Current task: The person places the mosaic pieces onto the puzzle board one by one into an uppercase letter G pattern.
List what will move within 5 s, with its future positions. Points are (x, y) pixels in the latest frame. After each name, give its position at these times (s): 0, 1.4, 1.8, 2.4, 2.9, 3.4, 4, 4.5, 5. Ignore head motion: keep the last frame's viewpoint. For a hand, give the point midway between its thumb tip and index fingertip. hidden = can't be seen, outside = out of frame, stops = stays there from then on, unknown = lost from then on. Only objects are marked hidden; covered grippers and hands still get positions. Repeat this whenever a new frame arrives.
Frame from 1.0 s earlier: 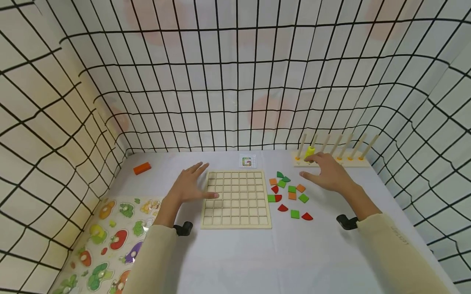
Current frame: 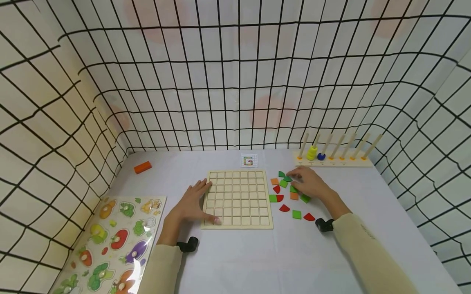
dark green quarter-circle tile: (288, 179) (285, 181) (285, 182) (273, 174) (246, 175) (225, 179) (221, 181) stops
right hand: (292, 178) (286, 182) (289, 182) (277, 175) (250, 176) (230, 179) (226, 181) (226, 180) (250, 177)

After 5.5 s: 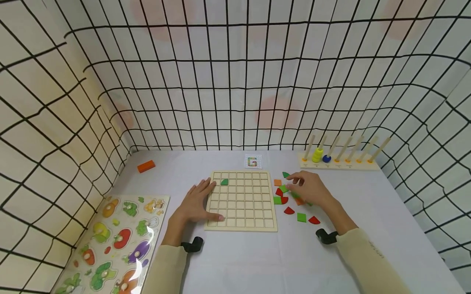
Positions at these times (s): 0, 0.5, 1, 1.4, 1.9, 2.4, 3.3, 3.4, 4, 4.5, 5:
light green square tile: (310, 201) (310, 201) (312, 202) (311, 201) (307, 195) (291, 184) (253, 179) (249, 179) (234, 181) stops
right hand: (289, 183) (311, 195) (315, 201) (316, 202) (311, 196) (295, 186) (257, 181) (253, 181) (238, 181) (236, 182) (248, 178)

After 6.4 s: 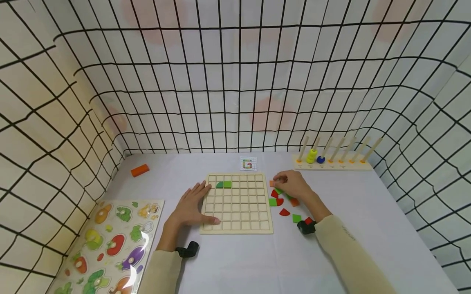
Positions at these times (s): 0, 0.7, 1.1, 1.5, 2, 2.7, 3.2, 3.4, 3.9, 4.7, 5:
orange square tile: (273, 183) (273, 183) (273, 182) (263, 179) (247, 182) (237, 184) stops
right hand: (275, 182) (278, 183) (276, 182) (266, 181) (250, 182) (241, 184) (239, 184) (239, 184) (247, 182) (279, 178) (284, 177)

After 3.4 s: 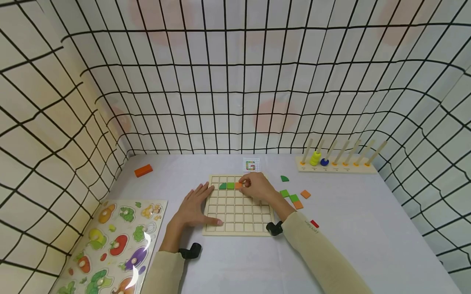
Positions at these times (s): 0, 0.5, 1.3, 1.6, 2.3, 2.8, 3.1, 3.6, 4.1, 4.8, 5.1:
dark green quarter-circle tile: (284, 178) (284, 178) (284, 179) (285, 179) (284, 181) (283, 181) (281, 179) (267, 179) (252, 182) (247, 184) (246, 186)
right hand: (242, 185) (250, 184) (282, 180) (287, 179) (286, 182) (285, 182) (283, 181) (269, 180) (254, 184) (248, 186) (248, 186)

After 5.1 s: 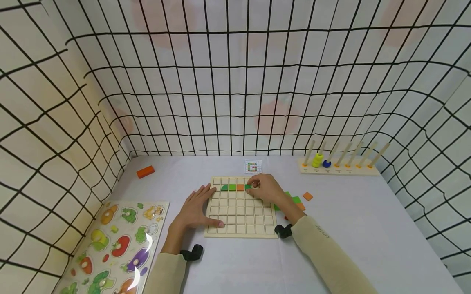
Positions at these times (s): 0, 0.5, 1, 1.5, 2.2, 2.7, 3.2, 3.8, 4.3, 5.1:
light green square tile: (297, 200) (297, 200) (297, 200) (297, 200) (297, 200) (297, 197) (297, 195) (294, 189) (276, 186) (247, 190)
right hand: (250, 188) (250, 188) (265, 186) (290, 188) (308, 195) (304, 194) (303, 195) (299, 190) (283, 187) (252, 191)

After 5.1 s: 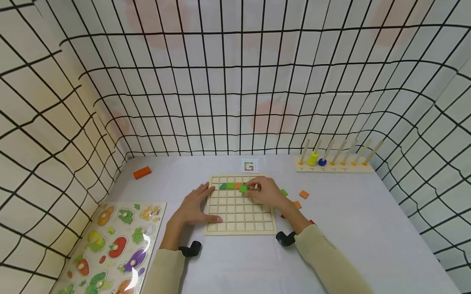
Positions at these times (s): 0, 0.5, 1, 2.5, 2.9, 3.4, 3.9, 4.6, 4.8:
light green square tile: (244, 189) (230, 191) (223, 192) stops
right hand: (248, 190) (236, 191) (229, 191) (263, 189) (290, 189) (306, 194) (310, 197) (309, 195) (306, 194)

